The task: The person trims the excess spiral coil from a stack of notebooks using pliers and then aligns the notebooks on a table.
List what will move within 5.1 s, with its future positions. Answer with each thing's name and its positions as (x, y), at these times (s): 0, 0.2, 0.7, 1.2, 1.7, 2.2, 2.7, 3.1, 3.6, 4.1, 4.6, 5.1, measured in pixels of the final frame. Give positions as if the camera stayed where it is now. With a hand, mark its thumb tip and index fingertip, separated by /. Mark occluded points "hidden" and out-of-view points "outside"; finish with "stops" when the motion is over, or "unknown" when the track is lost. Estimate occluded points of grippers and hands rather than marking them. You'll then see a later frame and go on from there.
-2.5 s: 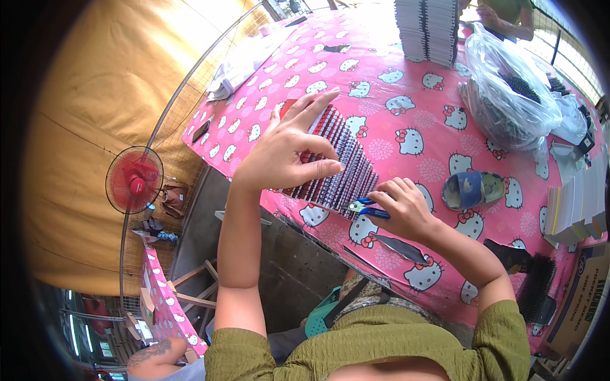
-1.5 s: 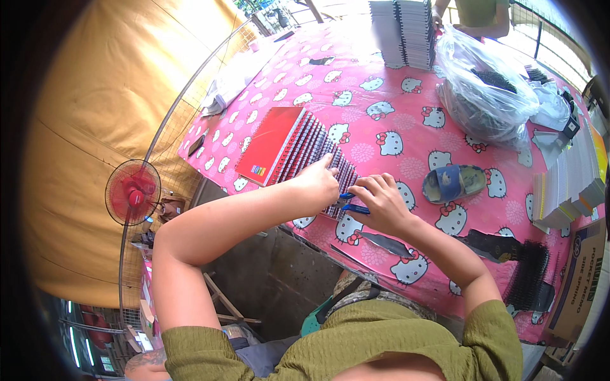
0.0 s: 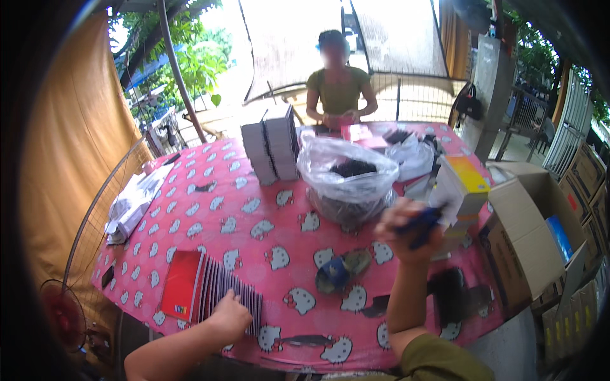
blue-handled pliers: (422, 223) (328, 263) (310, 303) (271, 324) (268, 321) (265, 322) (269, 323) (274, 327) (271, 323) (270, 323) (273, 324) (267, 326)
left hand: (238, 328)/(238, 322) (241, 329)/(239, 323) (241, 326)/(241, 321) (238, 329)/(243, 316) (233, 332)/(238, 319) (232, 331)/(238, 318) (237, 325)/(239, 317) (239, 328)/(243, 316) (242, 328)/(250, 313) (243, 328)/(251, 313) (246, 330)/(252, 317) (251, 330)/(260, 313)
right hand: (434, 226)/(400, 208) (331, 267)/(323, 257) (304, 310)/(303, 300) (281, 333)/(273, 315) (266, 330)/(268, 319) (268, 331)/(264, 314) (273, 331)/(267, 314) (263, 326)/(276, 324) (269, 331)/(272, 320) (274, 333)/(268, 316) (277, 335)/(271, 317) (271, 331)/(277, 321)

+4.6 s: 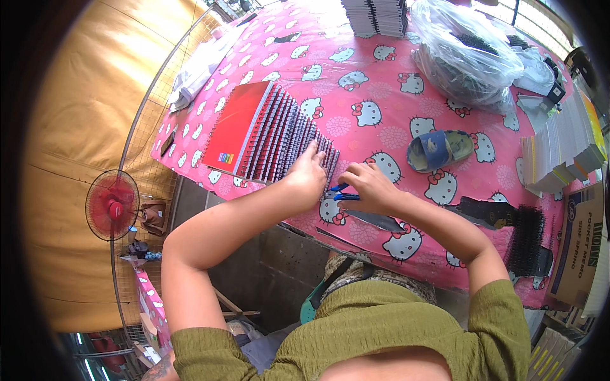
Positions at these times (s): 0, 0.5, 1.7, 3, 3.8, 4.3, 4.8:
blue-handled pliers: (340, 192) (333, 193) (350, 196) (339, 195) (339, 198) (349, 200) (342, 194)
left hand: (307, 195)/(318, 179) (312, 195)/(327, 177) (317, 193)/(329, 176) (315, 196)/(322, 184) (318, 194)/(323, 183) (318, 195)/(326, 183) (321, 195)/(328, 185)
right hand: (341, 207)/(340, 183) (336, 201)/(345, 190) (340, 193)/(351, 191) (341, 206)/(343, 189) (346, 210)/(344, 187) (336, 197)/(352, 197) (348, 204)/(345, 183)

